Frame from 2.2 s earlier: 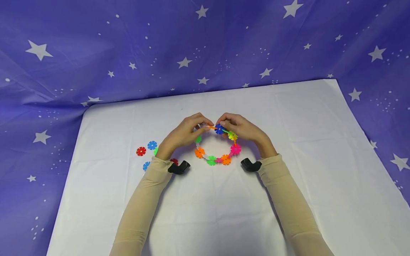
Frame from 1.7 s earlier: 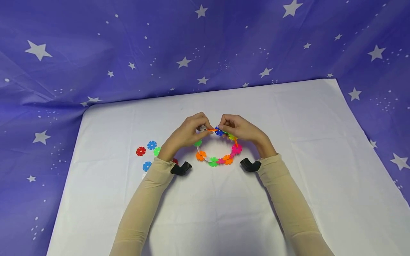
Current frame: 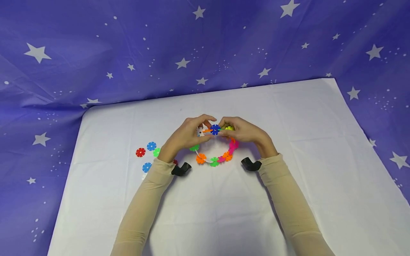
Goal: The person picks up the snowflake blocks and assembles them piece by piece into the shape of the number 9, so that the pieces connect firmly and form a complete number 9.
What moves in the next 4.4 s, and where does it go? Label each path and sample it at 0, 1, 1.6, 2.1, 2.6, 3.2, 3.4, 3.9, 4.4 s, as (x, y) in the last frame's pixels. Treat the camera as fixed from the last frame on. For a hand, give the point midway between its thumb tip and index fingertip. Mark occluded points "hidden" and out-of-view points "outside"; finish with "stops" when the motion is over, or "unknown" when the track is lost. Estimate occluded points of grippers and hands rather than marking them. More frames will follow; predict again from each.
multicolored snowflake block ring: (214, 145) (215, 142) (217, 141) (216, 137) (212, 138) (212, 140) (215, 147) (216, 153) (217, 157)
dark green snowflake block: (162, 180) (162, 180) (162, 180) (162, 180) (162, 180) (162, 180) (160, 179) (166, 167) (166, 167)
left hand: (213, 130) (210, 123) (212, 122) (205, 127) (201, 126) (161, 153) (154, 161) (149, 163) (154, 163)
right hand: (218, 134) (216, 125) (215, 123) (220, 117) (223, 122) (224, 127) (228, 134) (228, 141) (231, 147)

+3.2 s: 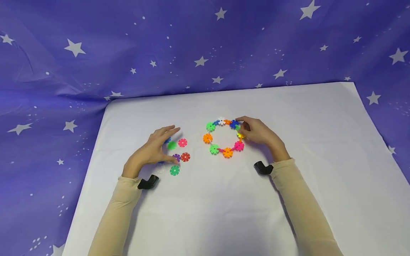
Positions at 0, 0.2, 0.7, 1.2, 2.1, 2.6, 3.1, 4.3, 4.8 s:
multicolored snowflake block ring: (225, 137) (227, 144) (228, 149) (229, 153) (238, 168) (237, 170) (242, 171) (223, 173) (203, 159)
red snowflake block: hidden hidden hidden (158, 139) (198, 109) (197, 110) (203, 110) (220, 109) (220, 109)
red snowflake block: (185, 157) (185, 157) (185, 157) (185, 157) (185, 157) (221, 142) (227, 144) stops
light blue snowflake block: (167, 140) (167, 139) (170, 136) (170, 136) (205, 116) (207, 115) (228, 115) stops
light blue snowflake block: (162, 158) (161, 158) (160, 160) (164, 158) (204, 125) (215, 123) (232, 121) stops
light green snowflake block: (172, 145) (172, 145) (171, 145) (171, 146) (211, 121) (221, 119) (235, 115) stops
pink snowflake block: (183, 142) (183, 142) (183, 142) (183, 142) (218, 126) (224, 126) (242, 126) stops
purple snowflake block: (176, 157) (176, 157) (176, 157) (176, 157) (210, 129) (216, 130) (232, 128) stops
dark green snowflake block: (174, 170) (175, 170) (181, 160) (181, 160) (217, 133) (222, 134) (240, 135) stops
white snowflake block: hidden hidden hidden hidden hidden (214, 138) (230, 139) stops
left hand: (177, 146) (169, 154) (165, 155) (169, 155) (198, 123) (209, 129) (204, 117) (211, 145) (203, 142)
right hand: (237, 125) (241, 132) (241, 139) (244, 144) (252, 157) (253, 159) (257, 161) (236, 160) (226, 145)

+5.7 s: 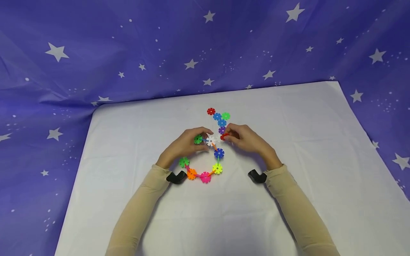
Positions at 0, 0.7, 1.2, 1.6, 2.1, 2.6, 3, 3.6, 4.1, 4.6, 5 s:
red snowflake block: (224, 136) (221, 138) (220, 138) (221, 139) (219, 139) stops

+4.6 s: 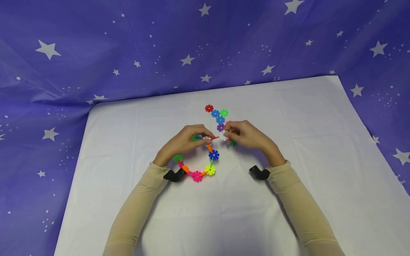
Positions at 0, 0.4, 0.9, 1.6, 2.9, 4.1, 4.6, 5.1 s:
dark green snowflake block: (233, 143) (233, 143) (233, 143) (233, 143) (234, 141) (224, 134) stops
right hand: (223, 136) (222, 134) (221, 132) (220, 134) (233, 142) (227, 133) stops

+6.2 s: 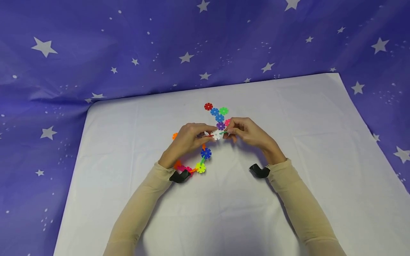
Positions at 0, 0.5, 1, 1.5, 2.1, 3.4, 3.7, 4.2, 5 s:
right hand: (227, 133) (225, 131) (224, 134) (224, 135) (225, 132) (226, 129) (231, 124) (232, 127) (228, 126)

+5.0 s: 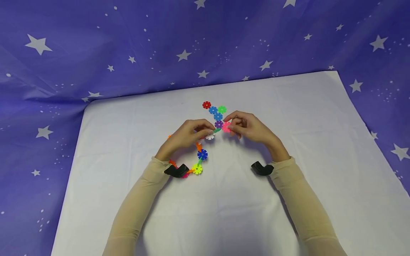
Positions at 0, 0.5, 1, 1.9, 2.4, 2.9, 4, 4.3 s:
multicolored snowflake block ring: (185, 153) (185, 153) (184, 154) (182, 153) (184, 153) (186, 150) (171, 146) (168, 146)
red snowflake block: hidden hidden hidden hidden (203, 137) (205, 134) (192, 136) (189, 135)
pink snowflake block: (227, 127) (227, 130) (224, 131) (221, 132) (224, 130) (228, 129) (214, 136) (210, 134)
dark green snowflake block: (217, 131) (217, 131) (216, 133) (214, 132) (217, 132) (220, 131) (207, 136) (203, 134)
white snowflake block: (210, 136) (211, 137) (210, 139) (210, 136) (211, 135) (213, 132) (199, 136) (197, 135)
left hand: (212, 132) (213, 133) (214, 136) (212, 135) (212, 135) (207, 134) (183, 151) (192, 140)
right hand: (227, 125) (226, 127) (223, 130) (219, 130) (222, 128) (225, 126) (219, 135) (223, 127)

